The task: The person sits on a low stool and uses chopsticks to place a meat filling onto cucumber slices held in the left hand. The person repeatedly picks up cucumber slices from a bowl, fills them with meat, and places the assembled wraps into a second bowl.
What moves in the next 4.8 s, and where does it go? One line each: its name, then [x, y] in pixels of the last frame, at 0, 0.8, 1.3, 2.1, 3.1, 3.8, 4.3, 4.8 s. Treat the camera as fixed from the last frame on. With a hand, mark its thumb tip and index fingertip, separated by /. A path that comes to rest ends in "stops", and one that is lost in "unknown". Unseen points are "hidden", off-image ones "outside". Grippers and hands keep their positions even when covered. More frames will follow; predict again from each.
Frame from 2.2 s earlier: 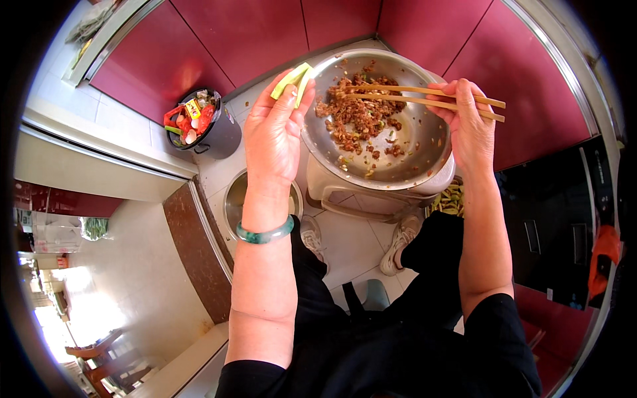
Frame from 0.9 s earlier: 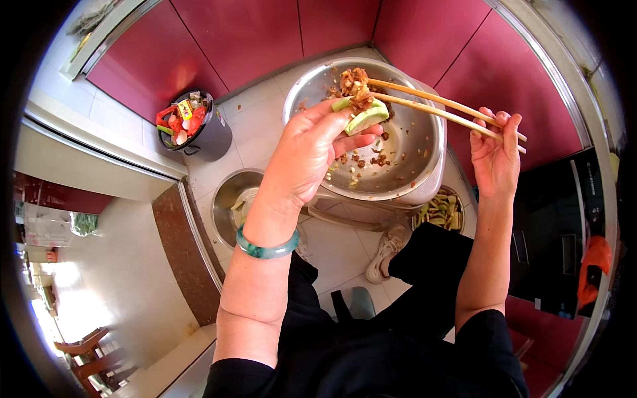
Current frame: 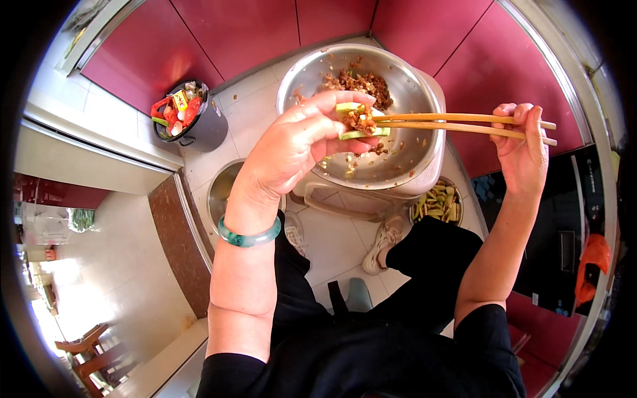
pair of wooden chopsticks: [463, 122] [454, 124] [453, 118] [443, 111] [441, 109] [447, 105] [444, 109] [444, 117]
slit pale green cucumber slice: [362, 121] [359, 124] [358, 114] [347, 103] [337, 93] [341, 97] [336, 96] [340, 106]
left hand: [336, 129]/[368, 103] [334, 131]/[367, 103] [359, 140]/[357, 96] [351, 121]/[342, 82] [331, 112]/[327, 67] [342, 119]/[336, 76] [334, 116]/[329, 76] [357, 129]/[348, 91]
right hand: [541, 110]/[520, 120] [539, 116]/[522, 125] [538, 109]/[522, 120] [532, 114]/[517, 124] [526, 116]/[512, 123] [527, 116]/[514, 124] [529, 115]/[513, 122] [537, 121]/[520, 128]

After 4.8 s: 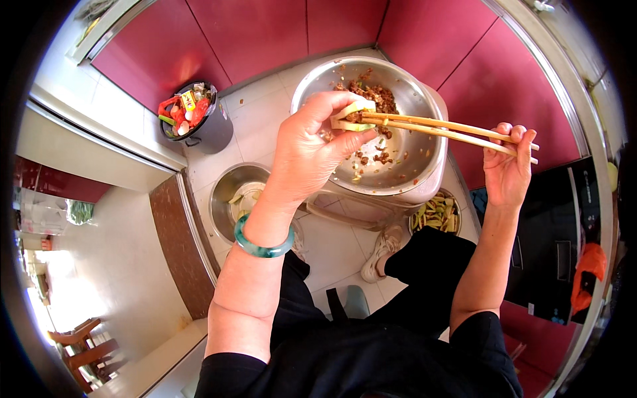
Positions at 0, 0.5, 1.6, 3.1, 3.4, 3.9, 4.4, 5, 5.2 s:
pair of wooden chopsticks: [448, 129] [449, 130] [404, 115] [435, 115] [445, 111] [448, 114] [440, 114] [444, 117] [451, 118]
slit pale green cucumber slice: [354, 115] [352, 120] [275, 91] [344, 103] [344, 103] [346, 109] [352, 108] [350, 98] [347, 97]
left hand: [369, 137]/[363, 102] [368, 141]/[362, 107] [290, 99]/[275, 78] [354, 123]/[341, 90] [355, 124]/[343, 90] [362, 131]/[350, 98] [366, 132]/[354, 96] [358, 118]/[345, 86] [355, 114]/[342, 85]
right hand: [534, 135]/[518, 141] [536, 133]/[519, 141] [448, 98]/[430, 108] [516, 117]/[500, 126] [527, 122]/[511, 128] [531, 123]/[515, 130] [525, 121]/[509, 129] [526, 123]/[510, 131] [531, 127]/[516, 134]

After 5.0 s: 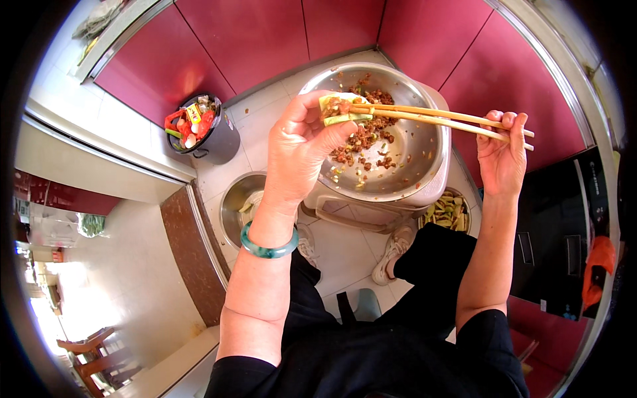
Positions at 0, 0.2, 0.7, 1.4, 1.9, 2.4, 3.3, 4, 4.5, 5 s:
pair of wooden chopsticks: [443, 118] [450, 119] [457, 117] [441, 120] [440, 121] [432, 108] [423, 105] [447, 112] [442, 129] [440, 128]
slit pale green cucumber slice: [344, 108] [342, 107] [340, 105] [354, 119] [350, 118] [345, 107] [344, 104] [335, 104] [344, 121] [342, 123]
left hand: [353, 127]/[339, 96] [351, 124]/[336, 95] [350, 121]/[335, 93] [367, 138]/[355, 105] [363, 137]/[354, 104] [353, 127]/[337, 91] [348, 123]/[335, 89] [352, 124]/[337, 94] [356, 136]/[351, 108] [351, 137]/[348, 109]
right hand: [526, 118]/[510, 128] [531, 122]/[516, 131] [536, 125]/[520, 131] [523, 119]/[508, 130] [523, 119]/[508, 129] [508, 117]/[496, 126] [504, 118]/[491, 125] [525, 124]/[511, 130] [534, 125]/[514, 134] [532, 122]/[517, 131]

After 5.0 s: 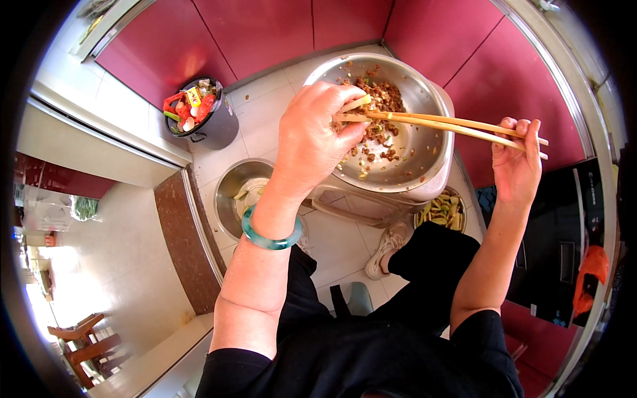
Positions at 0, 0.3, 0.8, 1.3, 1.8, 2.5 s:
pair of wooden chopsticks: [448, 124] [448, 120] [431, 115] [436, 108] [437, 114] [445, 107]
slit pale green cucumber slice: [352, 109] [357, 110] [374, 104] [369, 98] [368, 98] [368, 93]
left hand: [361, 125]/[360, 96] [371, 128]/[366, 98] [378, 124]/[371, 86] [371, 116]/[356, 78] [371, 118]/[360, 81] [369, 116]/[356, 77]
right hand: [539, 127]/[524, 134] [529, 121]/[515, 130] [506, 119]/[495, 127] [514, 122]/[502, 128] [519, 125]/[504, 133] [521, 128]/[509, 134]

